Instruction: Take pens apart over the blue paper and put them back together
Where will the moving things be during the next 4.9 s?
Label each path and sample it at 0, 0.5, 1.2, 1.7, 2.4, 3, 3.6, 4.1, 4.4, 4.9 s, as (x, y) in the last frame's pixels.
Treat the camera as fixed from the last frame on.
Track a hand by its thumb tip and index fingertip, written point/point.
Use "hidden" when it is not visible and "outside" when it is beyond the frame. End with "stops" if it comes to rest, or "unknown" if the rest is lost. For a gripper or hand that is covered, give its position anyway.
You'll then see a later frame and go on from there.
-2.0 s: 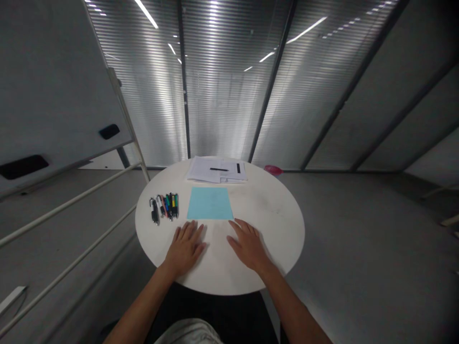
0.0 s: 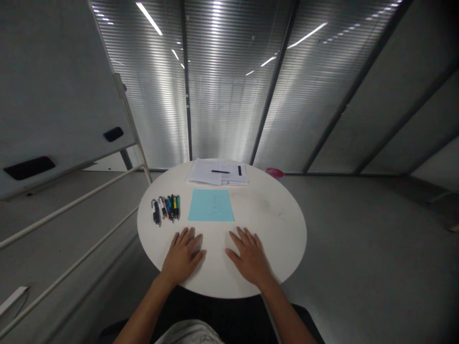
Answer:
teal pen with black grip: (179, 206) (179, 206) (179, 206) (182, 205) (187, 206) (206, 203) (216, 210) stops
left hand: (202, 252)/(201, 236) (178, 217)/(175, 212) (182, 214)/(178, 212) (182, 216)/(178, 215) (181, 215)/(182, 213) (190, 207)/(189, 206) (202, 210)/(201, 212) stops

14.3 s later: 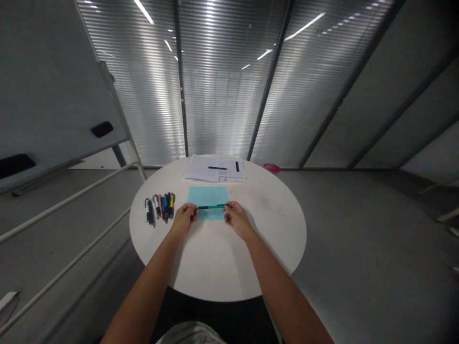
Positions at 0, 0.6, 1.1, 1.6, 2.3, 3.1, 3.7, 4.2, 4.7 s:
teal pen with black grip: (212, 206) (216, 205) (227, 201) (236, 202) (235, 203) (227, 203) stops
thin pen ink refill: hidden hidden (204, 205) (200, 205) (203, 205) (204, 206) (206, 208) (210, 212) (218, 204)
right hand: (226, 207)/(228, 205) (229, 205)/(232, 203) (241, 200)/(242, 200) (247, 198)/(248, 198) (243, 200)/(243, 196) (233, 212)/(232, 209) (232, 214)/(229, 212) (221, 216)/(219, 215) (228, 210)/(227, 209)

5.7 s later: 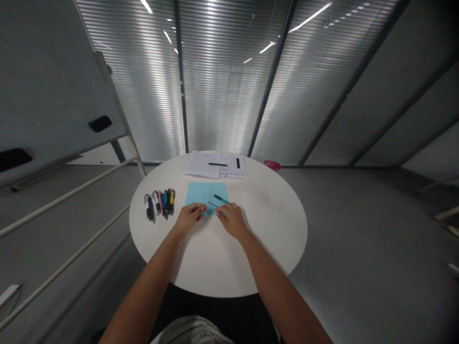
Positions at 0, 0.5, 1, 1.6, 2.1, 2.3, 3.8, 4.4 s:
teal pen with black grip: (224, 201) (224, 201) (224, 201) (224, 201) (224, 201) (226, 201) (236, 193) (227, 200)
left hand: (205, 208)/(206, 206) (209, 212)/(211, 211) (210, 213)/(212, 213) (206, 210)/(208, 208) (204, 209)/(206, 201) (196, 205)/(195, 198) (191, 192)/(194, 192) (187, 197)/(193, 195)
right hand: (218, 213)/(215, 210) (213, 215)/(212, 214) (214, 214)/(212, 214) (226, 209)/(226, 209) (226, 208)/(225, 207) (234, 201)/(232, 201) (236, 199)/(235, 197) (228, 204)/(228, 201)

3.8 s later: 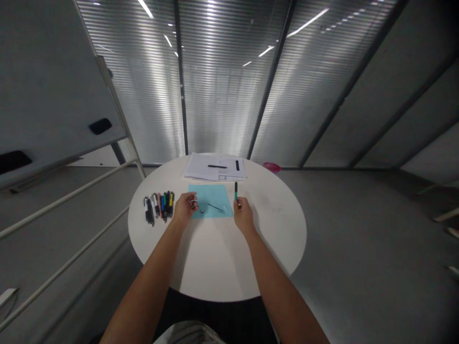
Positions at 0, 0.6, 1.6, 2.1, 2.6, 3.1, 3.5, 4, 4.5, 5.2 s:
teal pen with black grip: (236, 196) (226, 202) (218, 210) (219, 210) (216, 207) (216, 207) (215, 208) (218, 211) (218, 211) (223, 204)
left hand: (191, 195)/(194, 194) (187, 200)/(193, 198) (206, 208)/(208, 205) (205, 204)/(205, 206) (204, 203)/(204, 205) (203, 202)/(203, 205) (204, 204)/(204, 206) (206, 205)/(206, 207) (208, 207)/(206, 206) (201, 207)/(202, 201)
right hand: (236, 202)/(235, 200) (228, 207)/(227, 204) (215, 210)/(211, 208) (213, 210)/(211, 206) (213, 208)/(213, 208) (214, 209)/(209, 202) (213, 210)/(207, 203) (213, 210)/(208, 205) (212, 210)/(208, 206) (219, 207)/(218, 200)

